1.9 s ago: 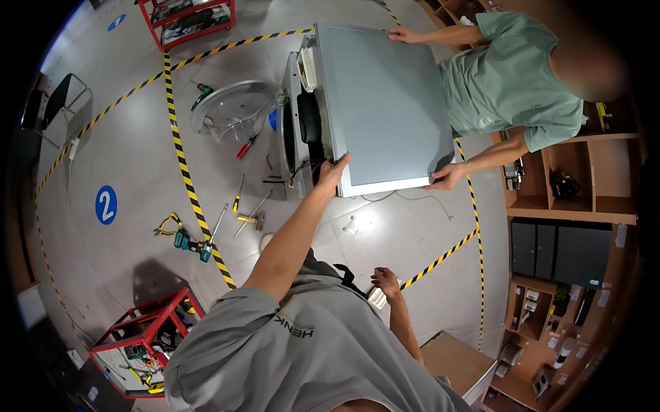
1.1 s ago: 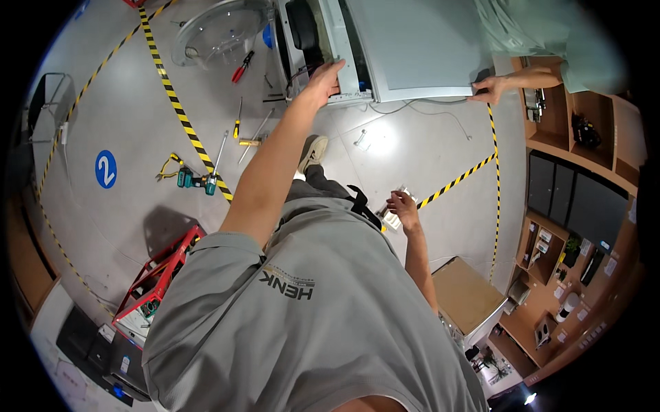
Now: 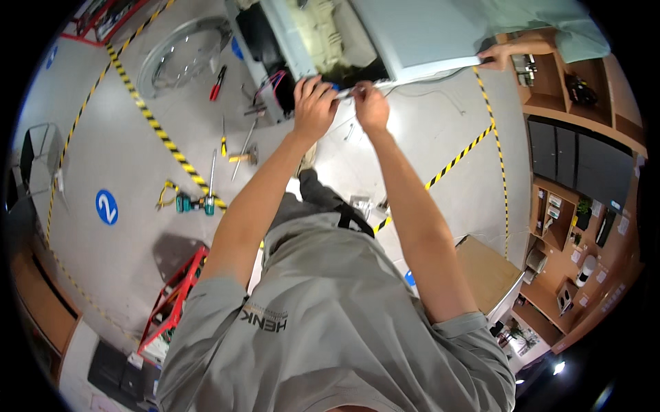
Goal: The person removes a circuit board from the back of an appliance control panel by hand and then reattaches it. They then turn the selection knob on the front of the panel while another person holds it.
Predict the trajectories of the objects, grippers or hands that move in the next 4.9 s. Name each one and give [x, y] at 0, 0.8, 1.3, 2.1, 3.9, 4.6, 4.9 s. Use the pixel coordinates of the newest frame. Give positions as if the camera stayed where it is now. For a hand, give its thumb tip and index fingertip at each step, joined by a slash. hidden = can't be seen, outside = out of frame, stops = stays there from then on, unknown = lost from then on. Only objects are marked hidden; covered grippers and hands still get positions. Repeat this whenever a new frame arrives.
left hand: [337, 101]/[337, 94] [352, 99]/[355, 93] [357, 94]/[358, 91] [351, 99]/[356, 93] [256, 229]/[255, 227] [270, 235]/[264, 232] [303, 206]/[297, 201]
right hand: [353, 94]/[359, 88] [365, 92]/[368, 93] [366, 87]/[370, 85] [360, 88]/[368, 90] [388, 249]/[386, 252] [353, 321]/[348, 322] [333, 324]/[328, 325]

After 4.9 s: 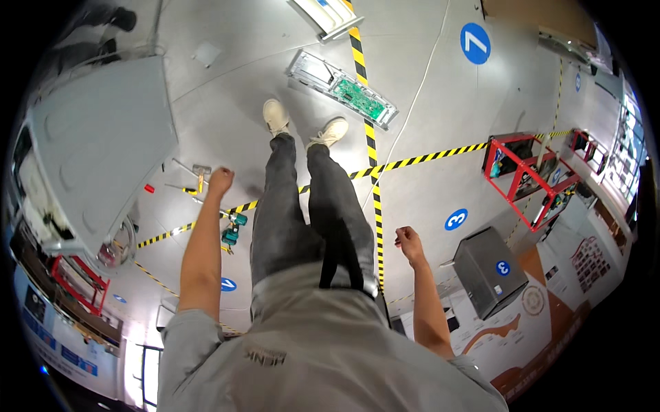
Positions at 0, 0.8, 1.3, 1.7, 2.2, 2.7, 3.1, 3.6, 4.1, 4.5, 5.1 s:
gray plastic control panel housing: [341, 90] [339, 92] [347, 90] [362, 107] [389, 123] [367, 172] [337, 197] [334, 207] [359, 217] [356, 223] [307, 244]
green circuit board: [359, 99] [356, 98] [361, 97] [381, 114] [433, 136] [453, 186] [430, 207] [403, 195] [404, 205] [403, 213] [375, 255]
left hand: [233, 172]/[228, 172] [296, 66]/[283, 69] [292, 66]/[279, 70] [264, 85]/[254, 90] [151, 117]/[159, 103] [83, 270]/[83, 201] [122, 308]/[111, 249] [255, 284]/[243, 258] [323, 256]/[298, 245] [311, 260]/[295, 243] [283, 281]/[254, 265]
right hand: [398, 230]/[397, 233] [392, 116]/[389, 124] [392, 115]/[392, 124] [414, 134]/[420, 136] [465, 140]/[471, 133] [493, 140]/[499, 124] [485, 141]/[492, 122] [477, 121]/[483, 100] [473, 124]/[480, 96] [502, 129]/[487, 88] [382, 225]/[327, 168]

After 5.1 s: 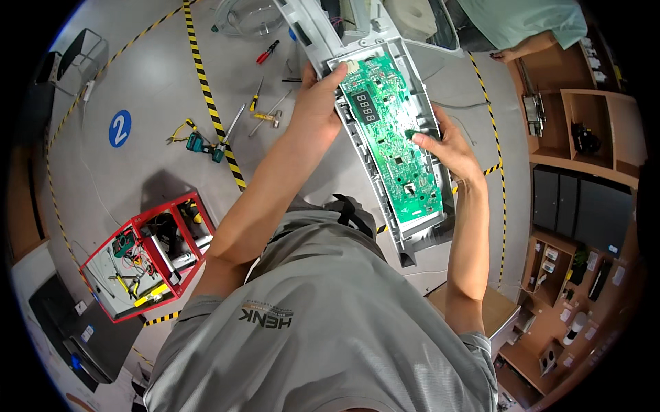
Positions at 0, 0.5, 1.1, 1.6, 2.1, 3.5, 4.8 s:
gray plastic control panel housing: [369, 93] [375, 46] outside outside outside outside outside
green circuit board: [392, 137] [393, 86] [369, 1] outside outside outside outside
left hand: [344, 65]/[332, 54] [331, 8]/[344, 19] [356, 4]/[333, 5] outside outside outside outside
right hand: [412, 138]/[420, 107] [409, 84]/[413, 71] outside outside outside outside outside

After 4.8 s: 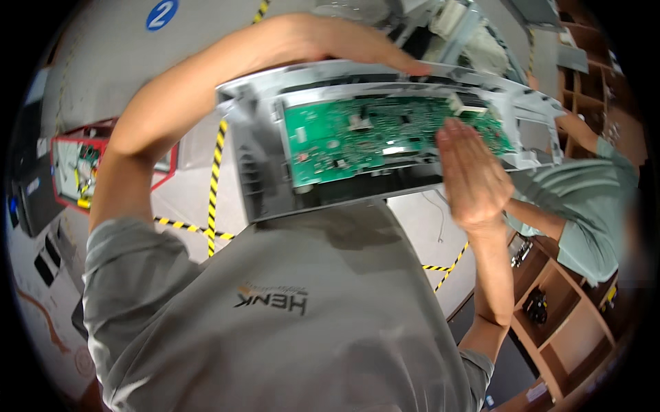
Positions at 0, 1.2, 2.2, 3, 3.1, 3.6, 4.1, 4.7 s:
gray plastic control panel housing: [412, 132] [401, 121] [415, 112] [411, 109] [407, 108] [417, 103] [415, 105] [411, 110]
green circuit board: [400, 132] [587, 85] [424, 111] [409, 102] [405, 101] [414, 96] [413, 96] [409, 97]
left hand: [434, 82]/[411, 77] [420, 67]/[405, 69] [426, 70]/[410, 58] [418, 72]/[409, 56] [408, 70]/[402, 56] [407, 62]/[404, 61] [404, 65]/[402, 57] [411, 64]/[405, 63]
right hand: [450, 150]/[448, 132] [578, 160]/[588, 147] [452, 129]/[449, 128] [423, 114]/[421, 122] [417, 113]/[415, 124] [411, 114]/[413, 125] [415, 116]/[414, 127] [418, 115]/[417, 125]

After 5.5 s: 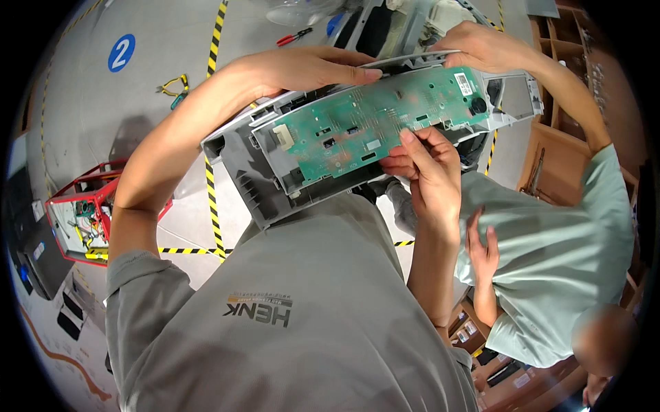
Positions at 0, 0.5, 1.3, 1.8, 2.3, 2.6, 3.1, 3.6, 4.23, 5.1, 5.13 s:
gray plastic control panel housing: [382, 124] [450, 160] [379, 153] [404, 156] [401, 150] [404, 145] [391, 144] [402, 144] [407, 142] [398, 110] [397, 111]
green circuit board: [379, 116] [478, 169] [425, 172] [464, 188] [505, 152] stops
left hand: [377, 77]/[372, 68] [476, 128]/[455, 114] [385, 74]/[399, 75] [438, 100]/[423, 107] [438, 77]/[431, 90] [426, 85]/[415, 92] [336, 86]/[342, 80] [230, 42]/[287, 32] [274, 84]/[282, 62] [244, 93]/[245, 67] [244, 93]/[245, 67]
right hand: [408, 130]/[403, 137] [481, 188]/[470, 179] [373, 196]/[371, 183] [372, 194]/[367, 181] [378, 196]/[368, 177] [371, 193]/[364, 176] [365, 181]/[358, 171] [373, 179]/[362, 164] [371, 173]/[363, 159] [361, 196]/[355, 183] [359, 196]/[353, 184]

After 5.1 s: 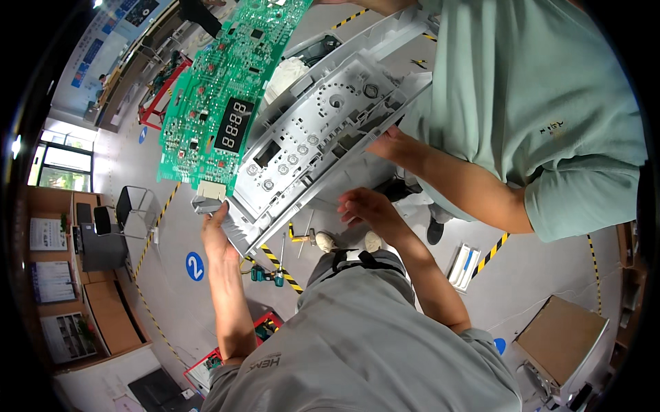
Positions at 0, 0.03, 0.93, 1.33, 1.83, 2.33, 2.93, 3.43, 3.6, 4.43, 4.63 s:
left hand: [227, 208]/[221, 197] [227, 208]/[221, 197] [232, 206]/[226, 197] [231, 206]/[226, 199] [233, 210]/[230, 199] [234, 210]/[231, 202] [235, 209]/[230, 200] [236, 208]/[233, 201] stops
right hand: [350, 204]/[343, 202] [350, 206]/[344, 203] [352, 201]/[346, 199] [356, 191]/[351, 183] [370, 143]/[359, 134] [374, 138]/[359, 121] [369, 129]/[354, 115] [364, 129]/[352, 115] stops

